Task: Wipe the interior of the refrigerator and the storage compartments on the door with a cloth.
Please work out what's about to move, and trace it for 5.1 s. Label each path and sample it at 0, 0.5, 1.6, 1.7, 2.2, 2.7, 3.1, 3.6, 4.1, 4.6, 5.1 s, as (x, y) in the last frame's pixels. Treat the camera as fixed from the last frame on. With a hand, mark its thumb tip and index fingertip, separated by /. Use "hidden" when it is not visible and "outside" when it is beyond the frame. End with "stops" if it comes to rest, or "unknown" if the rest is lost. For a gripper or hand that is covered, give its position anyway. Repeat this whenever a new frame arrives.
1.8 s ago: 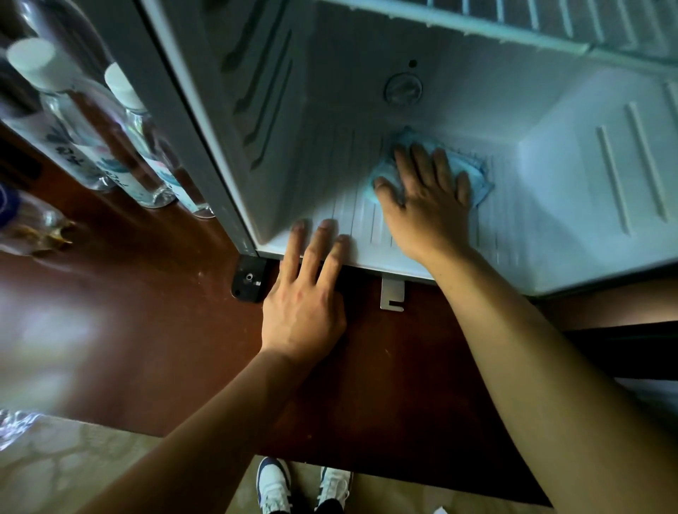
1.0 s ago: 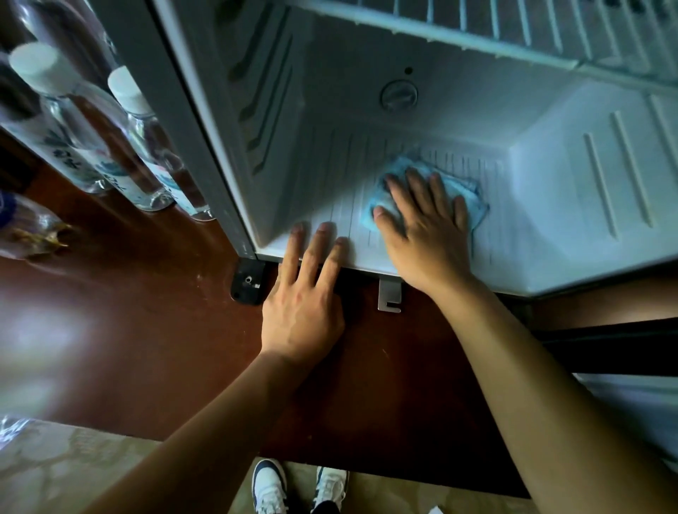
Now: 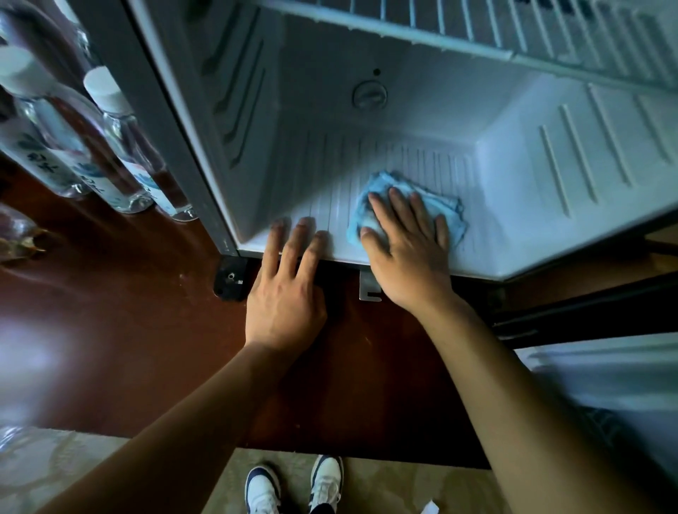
light blue cleaning cloth: (408, 214) (414, 172) (417, 201) (418, 193) (415, 207) (424, 239) (429, 220) (449, 232) (449, 213) (444, 226) (442, 204)
left hand: (307, 292)/(314, 235) (310, 294)/(316, 234) (311, 286)/(316, 232) (313, 286)/(316, 232) (307, 287)/(312, 233) (332, 266)/(326, 229) (354, 236)/(347, 199) (348, 232)/(342, 204) (352, 231)/(342, 205) (347, 231)/(341, 203) (346, 229)/(341, 203)
right hand: (368, 230)/(373, 191) (380, 182)/(382, 147) (374, 218)/(385, 175) (376, 206)/(385, 166) (365, 216)/(378, 185) (376, 260)/(390, 213) (376, 219)/(394, 191) (401, 240)/(422, 202) (405, 214)/(422, 179) (399, 228)/(415, 193) (400, 204)/(414, 170)

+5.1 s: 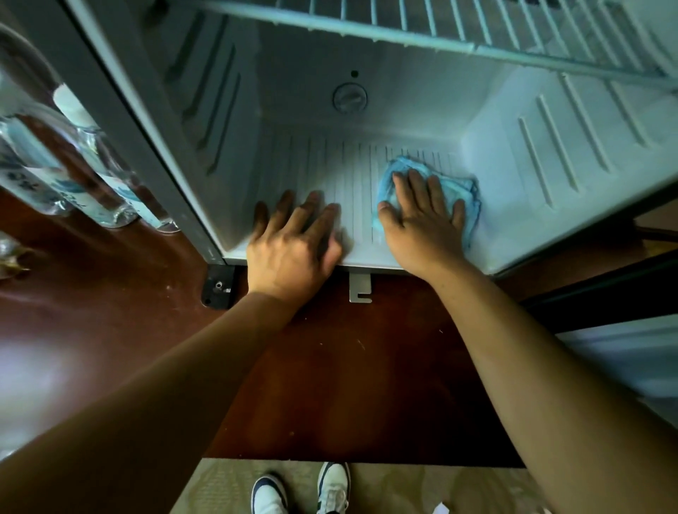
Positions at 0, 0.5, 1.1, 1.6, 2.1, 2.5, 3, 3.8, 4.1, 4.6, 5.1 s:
light blue cleaning cloth: (428, 201) (427, 210) (406, 172) (407, 163) (435, 191) (424, 204) (380, 179) (353, 162) (318, 119) (280, 65) (267, 66)
left hand: (333, 233)/(327, 206) (332, 238)/(327, 207) (334, 239)/(329, 209) (332, 237)/(328, 208) (334, 237)/(328, 209) (335, 236)/(329, 208) (330, 237)/(325, 212) (303, 210)/(299, 200) (310, 208)/(307, 192) (303, 198)/(295, 204) (303, 196)/(292, 198)
right hand: (386, 204)/(399, 170) (379, 217)/(400, 179) (362, 176)/(373, 141) (371, 175)/(380, 142) (396, 210)/(410, 182) (376, 207)/(401, 174) (345, 186)/(351, 150) (355, 173)/(360, 151) (302, 95)/(321, 58) (286, 96)/(289, 60) (295, 97)/(287, 71)

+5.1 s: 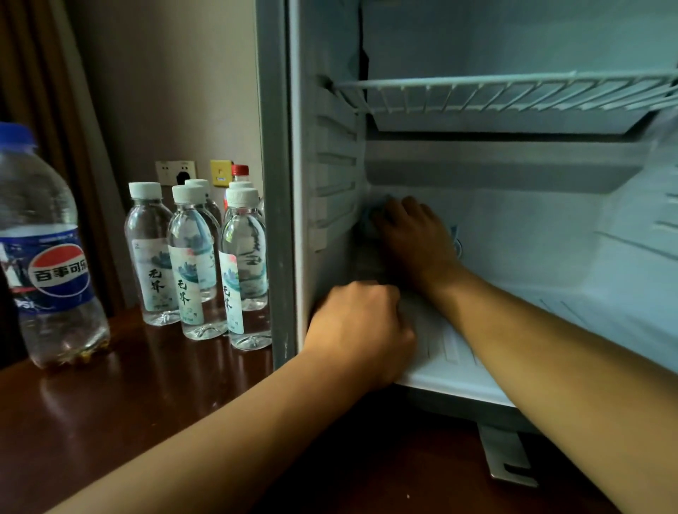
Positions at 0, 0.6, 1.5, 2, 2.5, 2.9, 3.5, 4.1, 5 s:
light blue cleaning cloth: (373, 220) (372, 246) (375, 264) (408, 207) (386, 230) (403, 235) (411, 198) (402, 271) (424, 259)
left hand: (402, 304)/(389, 312) (407, 299)/(388, 313) (413, 300)/(396, 310) (404, 298)/(376, 317) (404, 299)/(384, 313) (406, 297)/(385, 312) (405, 299)/(383, 317) (408, 300)/(387, 314) (403, 300)/(379, 318)
right hand: (394, 244)/(388, 224) (365, 259)/(363, 240) (374, 267)/(370, 247) (415, 225)/(416, 200) (393, 242)/(389, 221) (398, 245)/(404, 226) (435, 221)/(423, 202) (389, 275)/(393, 260) (423, 265)/(414, 246)

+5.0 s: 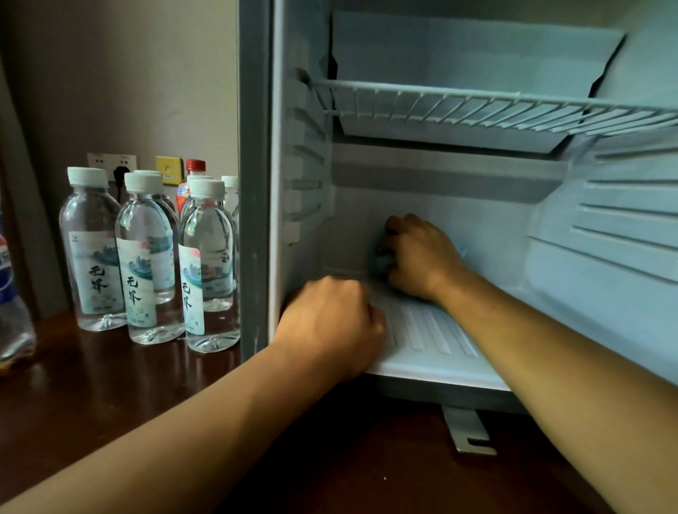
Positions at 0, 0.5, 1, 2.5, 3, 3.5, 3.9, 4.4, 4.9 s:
light blue cleaning cloth: (386, 260) (409, 210) (414, 262) (445, 199) (431, 267) (450, 239) (455, 264) (469, 248) (473, 266)
right hand: (385, 265)/(376, 247) (425, 232)/(411, 209) (403, 248)/(409, 236) (456, 226)/(455, 193) (425, 255)/(434, 234) (454, 234)/(455, 213) (458, 246)/(457, 230) (475, 232)/(479, 218) (468, 242)/(474, 228)

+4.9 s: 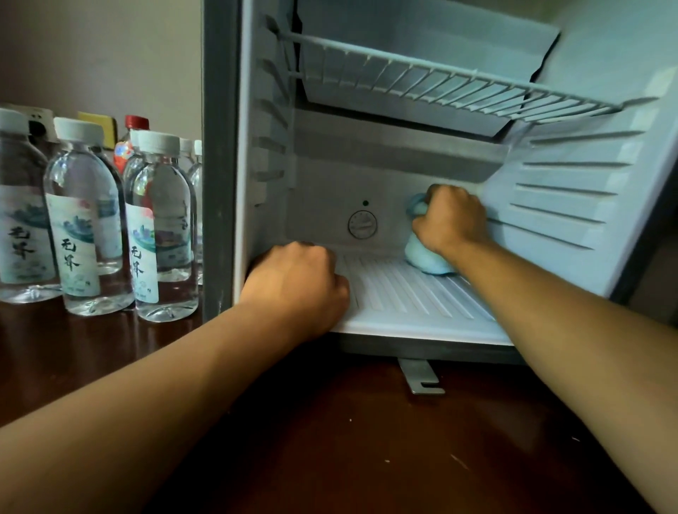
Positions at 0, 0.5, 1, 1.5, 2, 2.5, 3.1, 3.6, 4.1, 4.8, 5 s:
light blue cleaning cloth: (426, 240) (432, 236) (441, 232) (447, 244) (447, 247) (405, 248) (443, 245) (387, 216) (437, 217) (409, 242) (408, 247)
right hand: (422, 217)/(428, 204) (435, 220)/(448, 207) (448, 215)/(463, 203) (450, 218)/(467, 217) (446, 219)/(463, 207) (407, 224)/(425, 208) (451, 224)/(471, 212) (405, 194)/(409, 184) (447, 210)/(454, 187) (409, 240)/(399, 221) (405, 225)/(402, 207)

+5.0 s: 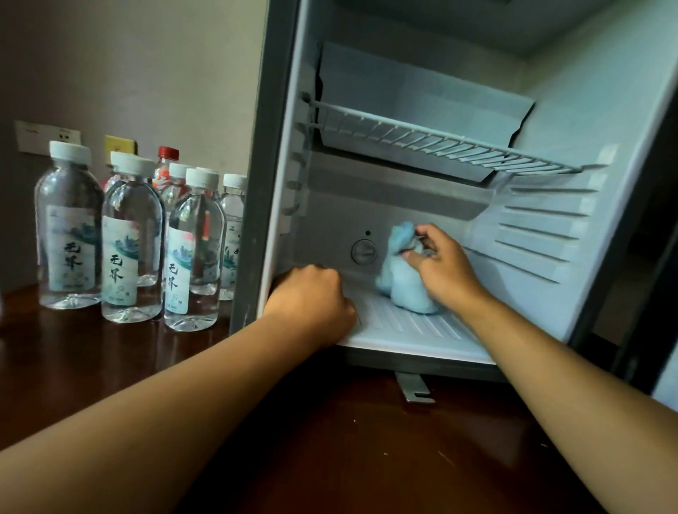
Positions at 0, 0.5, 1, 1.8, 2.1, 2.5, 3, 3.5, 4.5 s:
light blue cleaning cloth: (407, 273) (474, 305) (454, 288) (475, 274) (467, 274) (476, 280) (483, 274) (473, 275) (485, 285)
left hand: (346, 291)/(333, 291) (479, 237)/(452, 272) (454, 270)/(455, 276) (488, 259)/(473, 243) (481, 264)/(462, 235) (496, 283)/(472, 266) (493, 281)/(483, 255) (482, 280)/(477, 256) (490, 285)/(491, 261)
right hand: (404, 254)/(402, 238) (479, 261)/(466, 263) (505, 289)/(527, 268) (541, 299)/(559, 285) (538, 296)/(560, 284) (540, 294)/(562, 289) (537, 292)/(558, 286) (537, 288)/(560, 283) (552, 293)/(623, 218)

